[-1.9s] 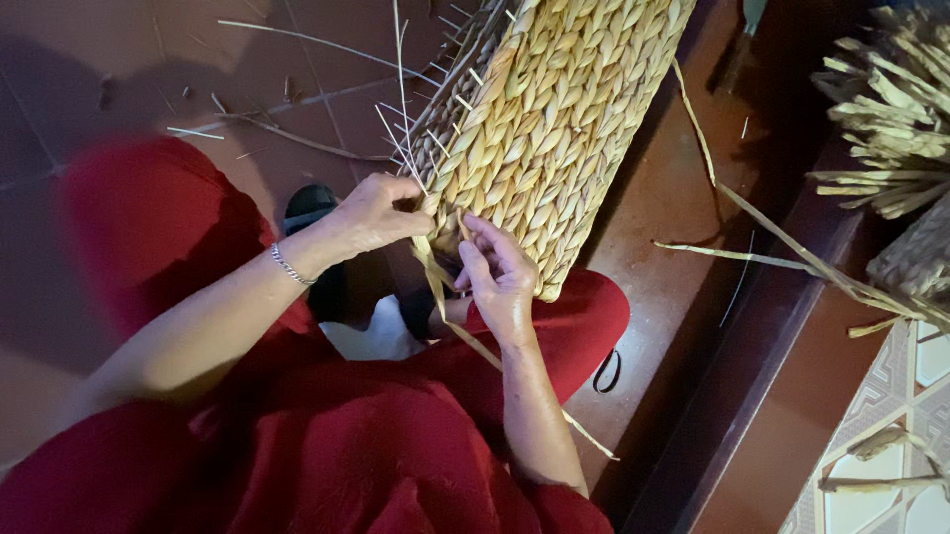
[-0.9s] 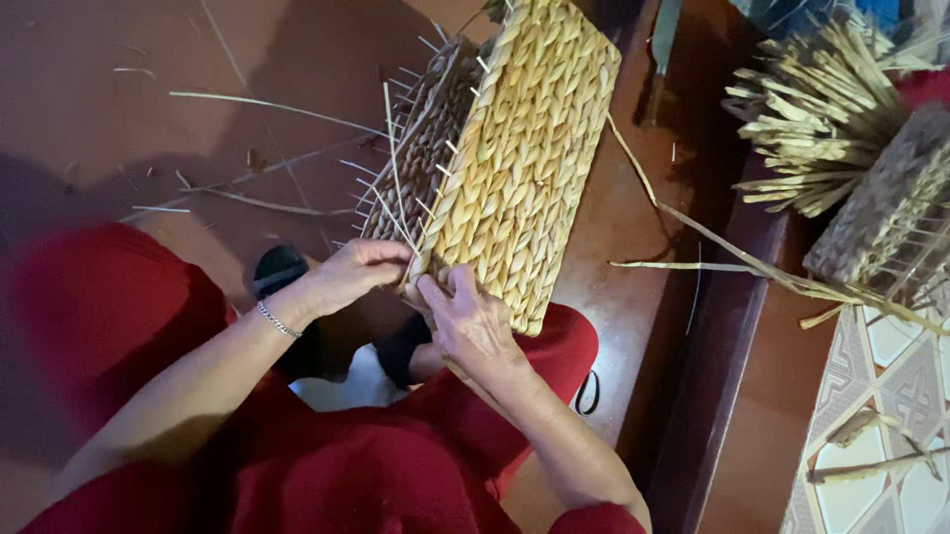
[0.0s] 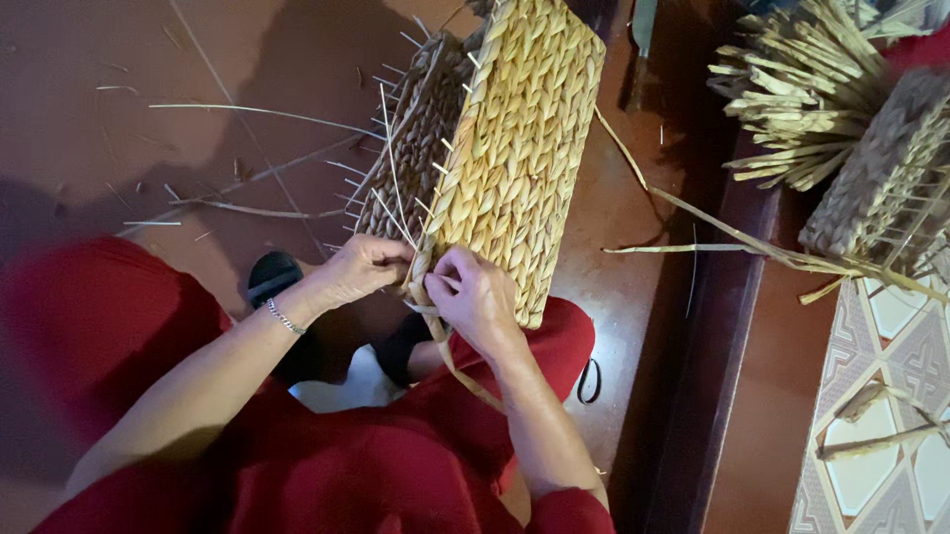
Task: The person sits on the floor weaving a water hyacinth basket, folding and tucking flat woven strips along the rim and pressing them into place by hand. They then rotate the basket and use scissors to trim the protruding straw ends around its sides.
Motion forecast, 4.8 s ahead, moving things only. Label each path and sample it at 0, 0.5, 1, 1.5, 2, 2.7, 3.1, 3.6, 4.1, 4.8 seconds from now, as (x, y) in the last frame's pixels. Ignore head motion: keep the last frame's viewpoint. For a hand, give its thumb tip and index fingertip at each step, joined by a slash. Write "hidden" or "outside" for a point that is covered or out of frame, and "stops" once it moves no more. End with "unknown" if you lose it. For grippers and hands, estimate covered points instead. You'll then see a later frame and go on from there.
woven water hyacinth basket: (496, 163) (500, 172) (499, 171) (495, 170) (487, 169) (482, 160) (466, 152) (451, 160) (446, 132) (419, 128)
left hand: (437, 265)/(456, 256) (440, 274)/(450, 271) (415, 171)/(407, 183) (412, 226)/(398, 223) (407, 222)/(419, 198) (415, 202)/(419, 176) (382, 186)/(390, 173) (335, 232)/(302, 199) (363, 207)/(314, 157) (315, 188)/(253, 119)
right hand: (431, 276)/(445, 272) (435, 280)/(450, 253) (414, 327)/(446, 290) (427, 314)/(438, 311) (426, 297)/(437, 294) (430, 230)/(444, 229) (494, 258)/(507, 254) (499, 293)/(523, 263) (432, 262)/(466, 224) (584, 86)/(624, 70)

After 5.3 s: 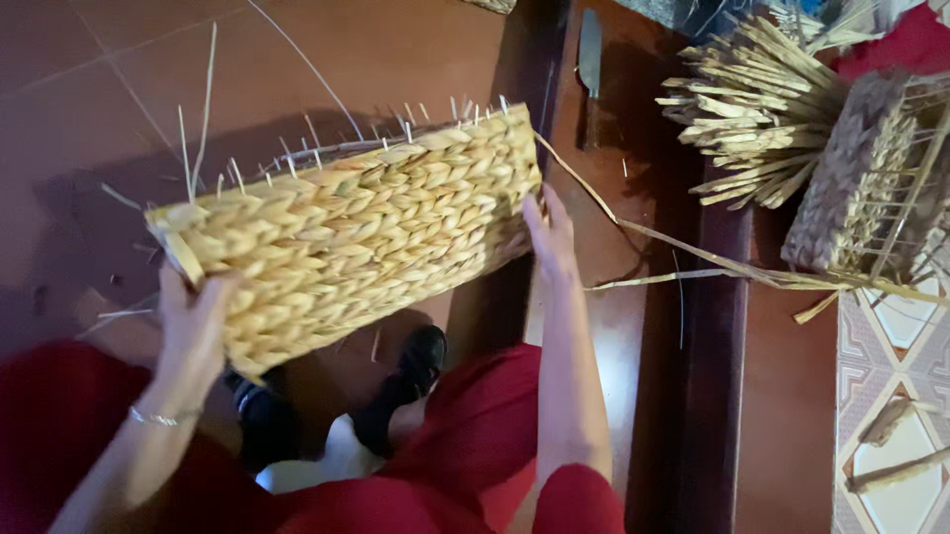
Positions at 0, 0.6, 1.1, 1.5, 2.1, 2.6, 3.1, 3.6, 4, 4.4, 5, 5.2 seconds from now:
woven water hyacinth basket: (356, 230) (286, 257) (281, 268) (285, 270) (294, 269) (288, 273) (282, 278) (282, 280) (284, 277) (290, 278) stops
dark metal scissors: (575, 422) (575, 422) (575, 422) (578, 400) (584, 402) (603, 413) (468, 377) (425, 346) (426, 344) (429, 352) (393, 336) (369, 320)
left hand: (244, 252)/(203, 212) (113, 163)/(75, 121) (309, 261)/(306, 240) (347, 296)/(336, 279) (366, 294)/(361, 285) (368, 293)/(365, 283) (369, 281)/(370, 277) (374, 287)/(377, 282) (370, 284)/(373, 285) (354, 311)/(354, 308) (327, 259)/(329, 260) (322, 257)/(325, 262)
right hand: (521, 182)/(533, 164) (421, 392)/(465, 350) (491, 395)/(494, 381) (560, 386)/(580, 372) (560, 396)/(587, 392) (608, 387)/(606, 392) (488, 367)/(446, 362) (425, 333)/(429, 363) (416, 329)/(421, 354) (430, 356)/(420, 349) (402, 328)/(401, 360) (375, 304)/(380, 341)

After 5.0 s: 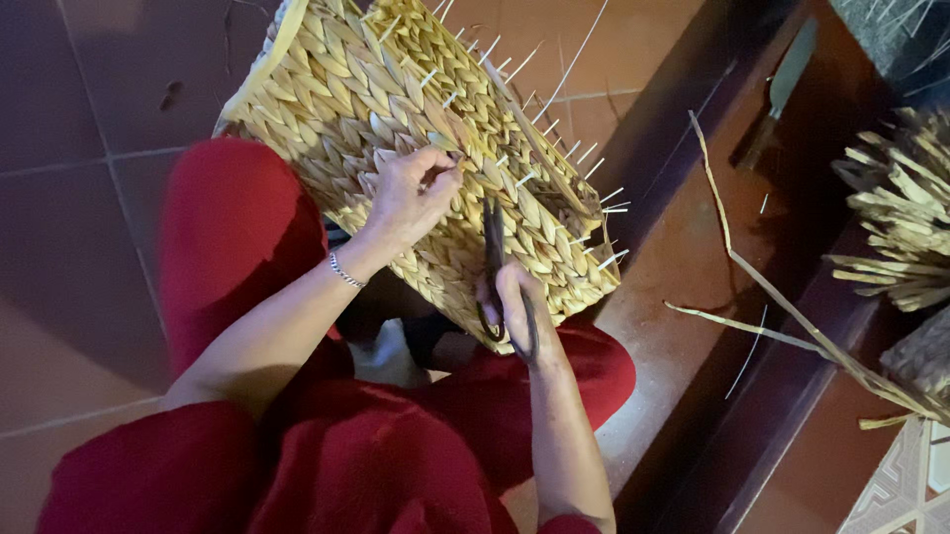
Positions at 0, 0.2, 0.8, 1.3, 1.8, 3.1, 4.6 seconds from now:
dark metal scissors: (499, 270) (482, 245) (480, 230) (475, 273) (477, 285) (467, 230) (603, 319)
left hand: (463, 168)/(460, 169) (459, 164)/(454, 170) (452, 183)/(455, 191) (461, 144)/(468, 139) (443, 142)/(439, 149) (483, 160)/(501, 155) (429, 221)/(452, 175)
right hand: (509, 266)/(485, 293) (492, 232)/(471, 267) (478, 220)/(469, 254) (461, 283)/(460, 259) (465, 295)/(461, 273) (467, 241)/(488, 199) (558, 323)/(606, 283)

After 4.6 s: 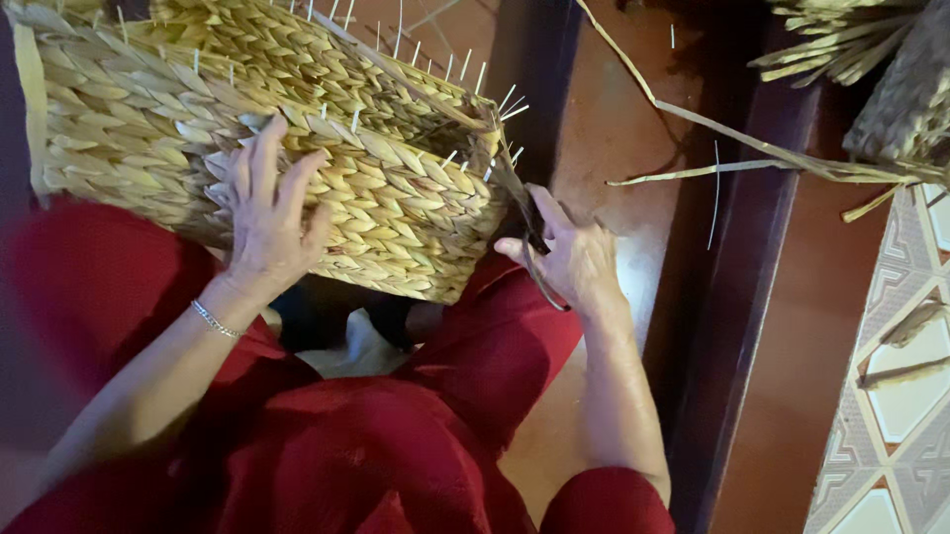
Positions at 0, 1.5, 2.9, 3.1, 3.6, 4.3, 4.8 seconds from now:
woven water hyacinth basket: (275, 148) (280, 144) (283, 146) (279, 148) (281, 154) (286, 150) (297, 152)
dark metal scissors: (531, 225) (540, 207) (486, 143) (477, 151) (450, 164) (471, 159) (402, 107)
left hand: (327, 204)/(320, 148) (336, 219)/(336, 155) (353, 215)/(355, 150) (356, 213)/(357, 151) (360, 216)/(362, 149) (366, 215)/(368, 153) (373, 218)/(363, 168)
right hand: (498, 249)/(529, 189) (521, 241)/(534, 177) (461, 167)/(487, 121) (450, 185)/(477, 116) (418, 190)/(452, 126) (437, 168)/(466, 134) (379, 141)/(403, 88)

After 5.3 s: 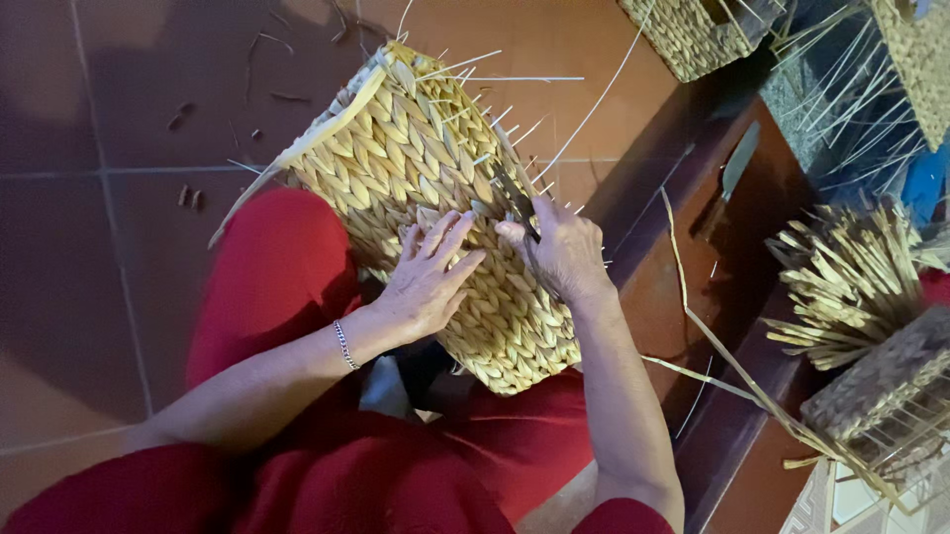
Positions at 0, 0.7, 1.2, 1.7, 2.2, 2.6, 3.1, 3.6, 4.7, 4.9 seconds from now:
woven water hyacinth basket: (442, 217) (445, 216) (446, 219) (445, 218) (446, 222) (445, 221) (454, 227) (460, 238) (450, 229) (447, 227)
dark metal scissors: (522, 212) (519, 198) (518, 199) (520, 192) (495, 166) (491, 157) (499, 163) (510, 162) (491, 132) (511, 142)
left hand: (463, 297)/(483, 252) (464, 304)/(483, 259) (452, 272)/(472, 216) (442, 264)/(464, 208) (449, 268)/(466, 219) (450, 269)/(469, 220) (457, 276)/(474, 229) (459, 280)/(477, 233) (451, 264)/(469, 233) (439, 197)/(438, 181)
right hand: (498, 227)/(531, 200) (493, 221)/(525, 185) (497, 222)/(527, 181) (499, 207)/(528, 171) (472, 189)/(504, 142) (474, 173)/(499, 121) (478, 183)/(503, 133) (490, 175)/(509, 140) (468, 134)/(494, 132) (485, 154)/(514, 148)

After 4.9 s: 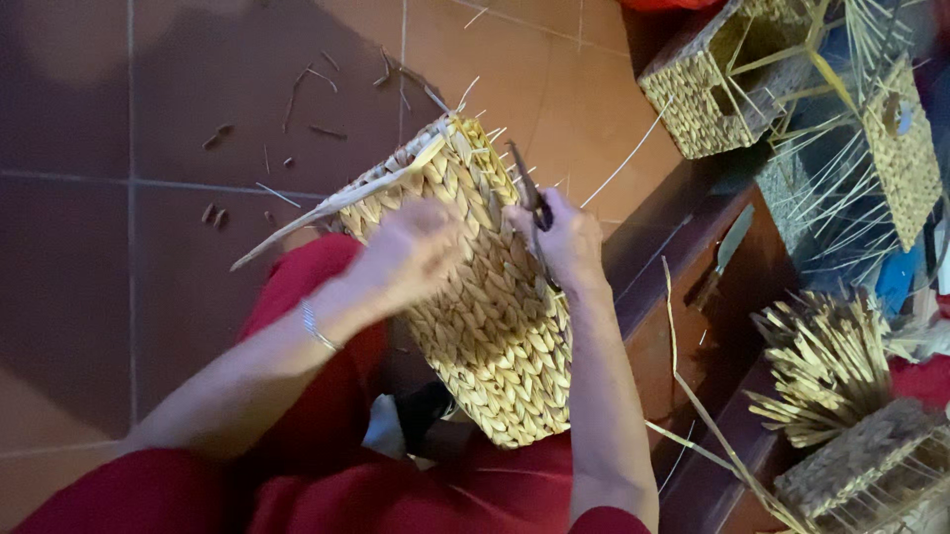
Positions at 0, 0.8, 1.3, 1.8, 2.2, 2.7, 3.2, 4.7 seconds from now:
woven water hyacinth basket: (466, 279) (469, 273) (548, 220) (547, 273) (564, 275) (584, 297) (574, 291) (584, 305)
dark metal scissors: (533, 205) (556, 240) (569, 341) (546, 483) (563, 463) (559, 461) (547, 454) (547, 419)
left hand: (462, 250)/(463, 235) (378, 167)/(398, 161) (462, 209)/(474, 164) (441, 297)/(461, 266) (449, 307)/(480, 272) (587, 419)/(608, 399) (583, 406)/(605, 385) (567, 414)/(585, 421)
right hand: (508, 213)/(535, 209) (530, 257)/(540, 227) (540, 337)/(564, 325) (523, 467)/(550, 442) (551, 489)/(548, 423) (562, 470)/(539, 426) (542, 458)/(545, 416) (534, 428)/(527, 407)

